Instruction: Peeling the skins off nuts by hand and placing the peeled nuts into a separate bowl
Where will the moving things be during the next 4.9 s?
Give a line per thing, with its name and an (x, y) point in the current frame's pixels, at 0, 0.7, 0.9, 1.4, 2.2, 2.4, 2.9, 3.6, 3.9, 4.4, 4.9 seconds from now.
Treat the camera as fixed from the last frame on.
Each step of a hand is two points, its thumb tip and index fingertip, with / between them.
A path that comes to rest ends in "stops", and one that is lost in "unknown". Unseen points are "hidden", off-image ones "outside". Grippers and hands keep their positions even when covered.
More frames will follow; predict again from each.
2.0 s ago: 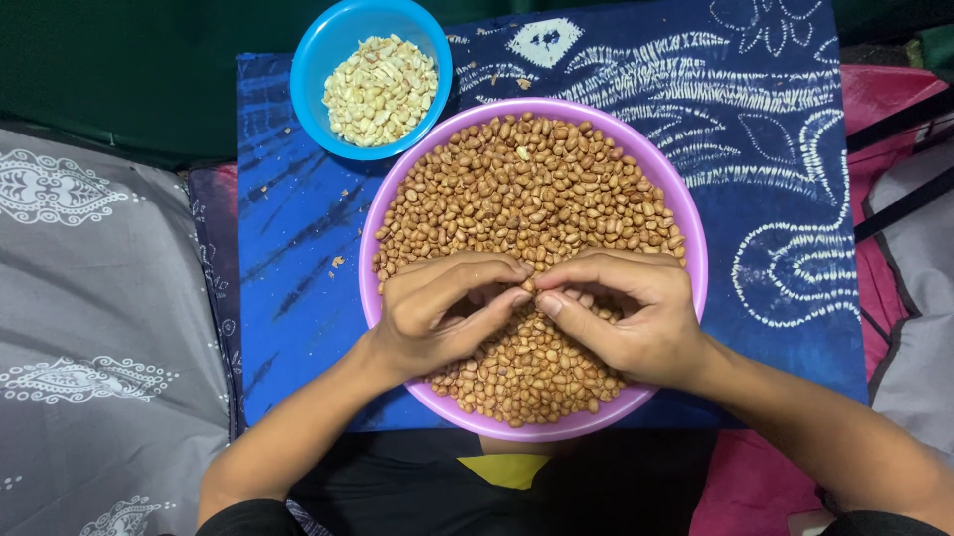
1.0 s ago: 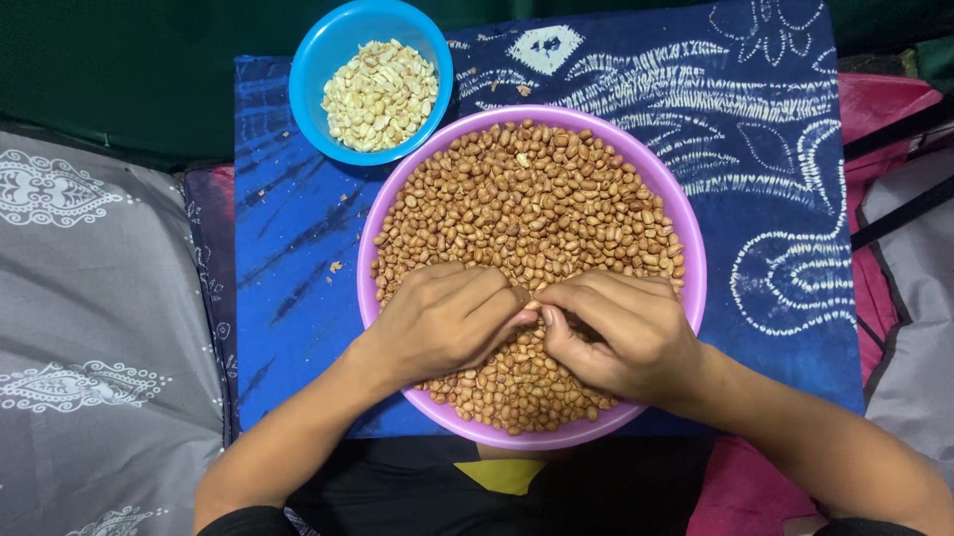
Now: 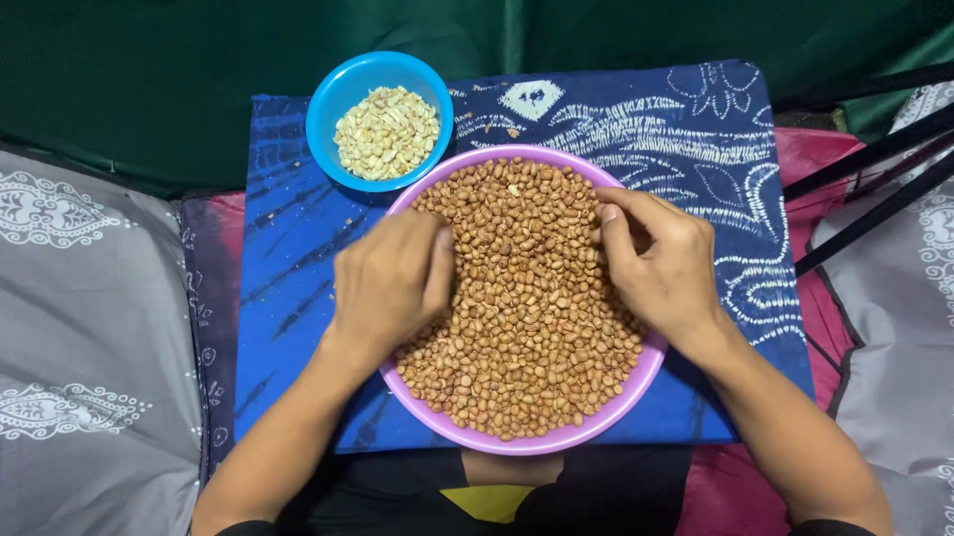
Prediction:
left hand: (451, 235)/(438, 244) (456, 227)/(456, 209) (470, 236)/(476, 219) (476, 253)/(483, 248) (473, 255)/(465, 243) (487, 268)/(479, 266) (490, 307)/(496, 273) (493, 332)/(492, 311) (496, 313)/(499, 300) (496, 323)/(508, 311) (500, 293)/(485, 291)
right hand: (605, 209)/(590, 198) (588, 237)/(561, 188) (577, 234)/(542, 202) (546, 256)/(513, 237) (557, 256)/(541, 247) (542, 276)/(523, 270) (535, 307)/(523, 303) (537, 349)/(559, 346) (561, 291)/(563, 282) (555, 310)/(553, 310) (542, 288)/(534, 271)

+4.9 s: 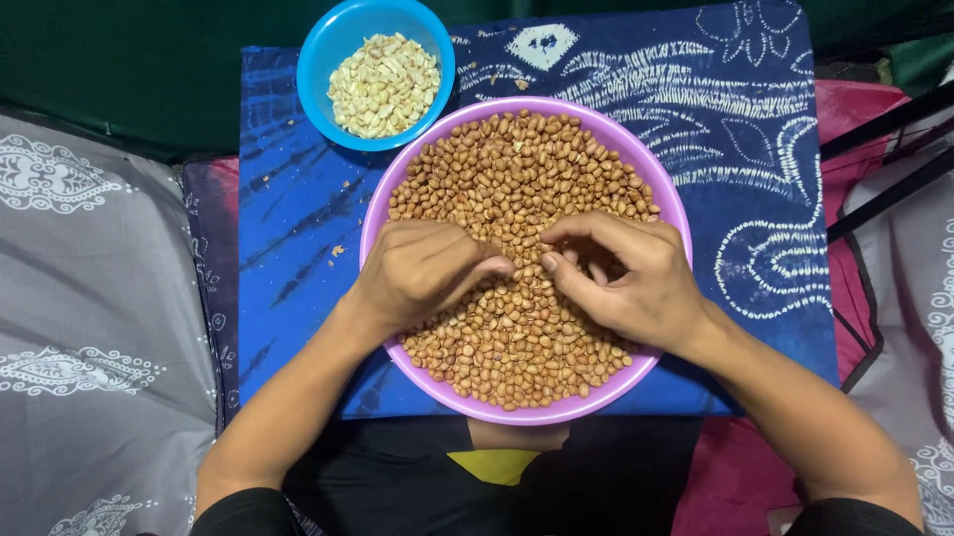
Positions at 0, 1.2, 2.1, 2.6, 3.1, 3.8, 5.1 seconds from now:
peanut: hidden (523, 273) (523, 282) (526, 285) stops
left hand: (507, 261)/(491, 259) (517, 278)/(519, 266) (520, 284)/(522, 273) (526, 297)/(525, 275) (527, 295)/(528, 280) (525, 282)/(529, 276) (525, 307)/(519, 291)
right hand: (553, 256)/(544, 237) (538, 286)/(530, 273) (540, 284)/(530, 280) (543, 289)/(539, 287) (545, 284)/(538, 286) (550, 286)/(535, 284) (550, 291)/(541, 290)

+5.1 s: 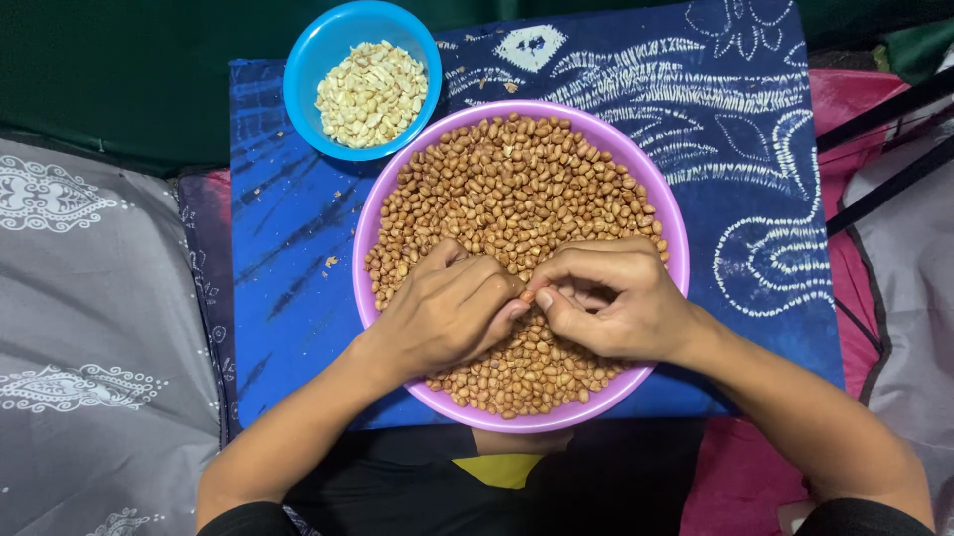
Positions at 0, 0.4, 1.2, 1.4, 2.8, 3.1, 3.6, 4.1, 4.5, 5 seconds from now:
left hand: (522, 313)/(515, 294) (530, 312)/(511, 298) (524, 306)/(508, 297) (524, 307)/(510, 294) (519, 303)/(518, 286) (517, 303)/(513, 292) (511, 291)/(518, 279) (519, 284)/(512, 267) (522, 283)/(509, 278) (530, 295)/(514, 296)
right hand: (546, 295)/(537, 294) (555, 299)/(542, 304) (546, 298)/(532, 299) (543, 293)/(528, 294) (565, 288)/(528, 288) (569, 270)/(556, 296) (542, 287)/(527, 282) (541, 287)/(533, 280) (542, 283)/(537, 285) (540, 291)/(541, 299)

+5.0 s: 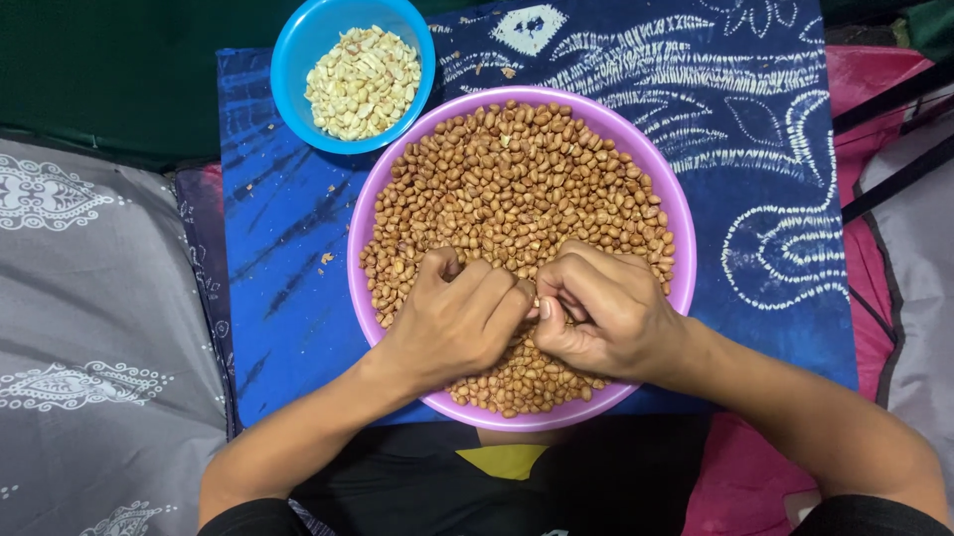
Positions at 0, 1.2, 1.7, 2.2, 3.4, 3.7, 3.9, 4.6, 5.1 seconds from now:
peanut: (535, 302) (517, 285) (525, 292) (527, 293) (514, 288) (513, 290) (514, 293) (521, 295) (526, 291)
left hand: (530, 297)/(513, 297) (517, 293)/(514, 272) (524, 296)/(510, 286) (525, 296)/(511, 286) (511, 300)/(512, 288) (509, 298)/(511, 283) (506, 300)/(516, 281) (516, 305)/(519, 286) (525, 285)/(514, 279)
right hand: (538, 294)/(540, 302) (539, 288)/(522, 283) (540, 290)/(529, 286) (543, 292)/(533, 289) (546, 283)/(518, 278) (535, 290)/(524, 287) (538, 293)/(528, 292) (553, 281)/(569, 310) (544, 287)/(535, 286)

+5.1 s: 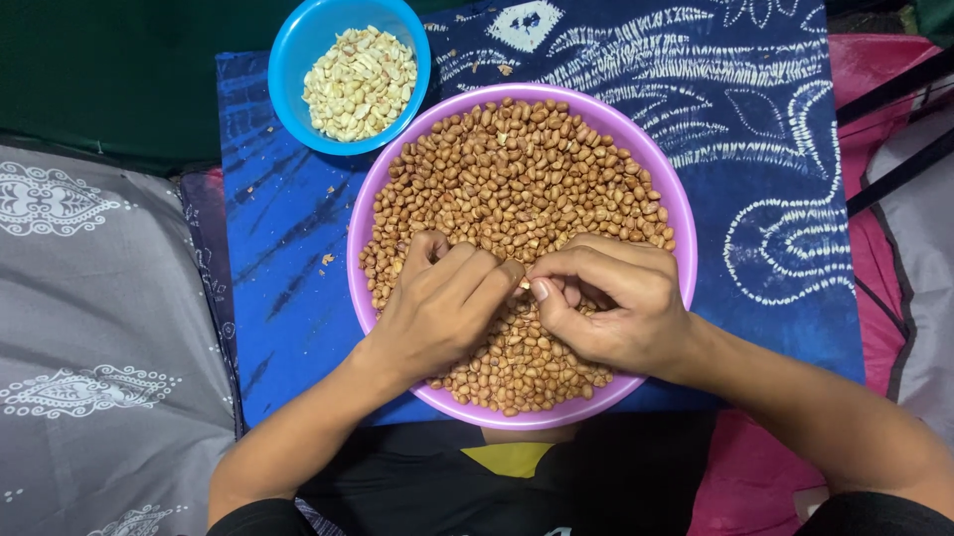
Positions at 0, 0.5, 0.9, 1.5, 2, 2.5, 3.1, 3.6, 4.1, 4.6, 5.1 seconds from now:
peanut: (525, 284) (527, 292) (529, 295) (520, 286) (512, 292) (509, 289) (523, 288) (525, 284) (518, 279) (498, 265) (501, 268)
left hand: (524, 278)/(513, 272) (528, 278)/(517, 281) (526, 282)/(521, 282) (524, 288)/(523, 275) (511, 302)/(512, 296) (507, 295)/(518, 285) (524, 281)/(514, 274) (526, 277)/(526, 267) (519, 285)/(517, 282) (495, 272)/(507, 273) (503, 276)/(496, 277)
right hand: (543, 280)/(533, 280) (541, 288)/(531, 286) (543, 285)/(526, 285) (537, 285)/(522, 279) (575, 287)/(581, 313) (543, 296)/(536, 287) (544, 287)/(533, 283) (542, 281)/(529, 281) (543, 279)/(523, 276) (581, 256)/(564, 284) (566, 280)/(541, 261)

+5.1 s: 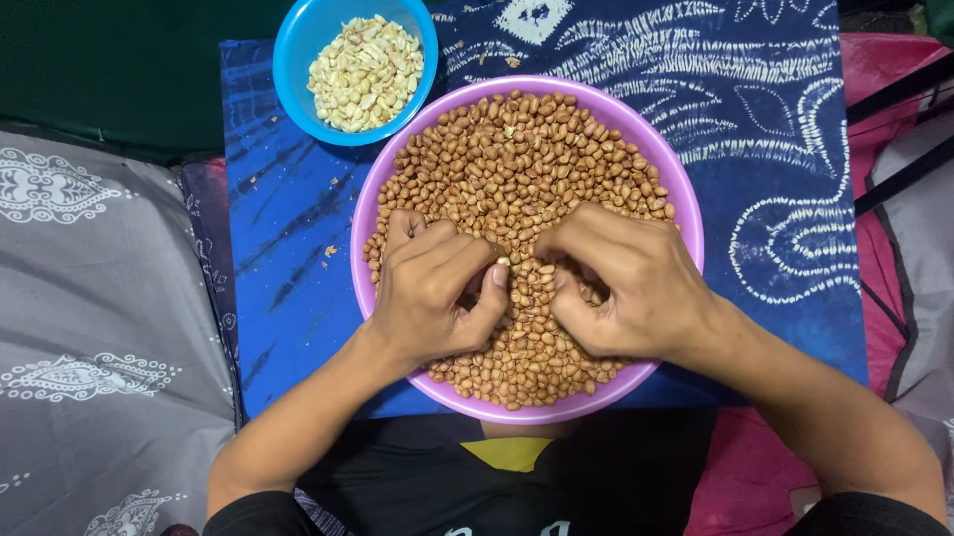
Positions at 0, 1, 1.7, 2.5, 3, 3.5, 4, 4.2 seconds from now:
peanut: (502, 261) (505, 263) (517, 271) (527, 279) stops
left hand: (504, 268)/(498, 270) (504, 266)/(489, 276) (513, 276)/(509, 287) (526, 274)/(510, 283) (529, 269)/(514, 284) (533, 286)/(514, 287) (523, 299)/(513, 288) (523, 300)/(514, 294)
right hand: (567, 273)/(543, 254) (530, 291)/(531, 268) (538, 278)/(527, 272) (547, 281)/(534, 279) (542, 279)/(532, 278) (550, 277)/(532, 282) (544, 280)/(521, 277) (547, 282)/(523, 281)

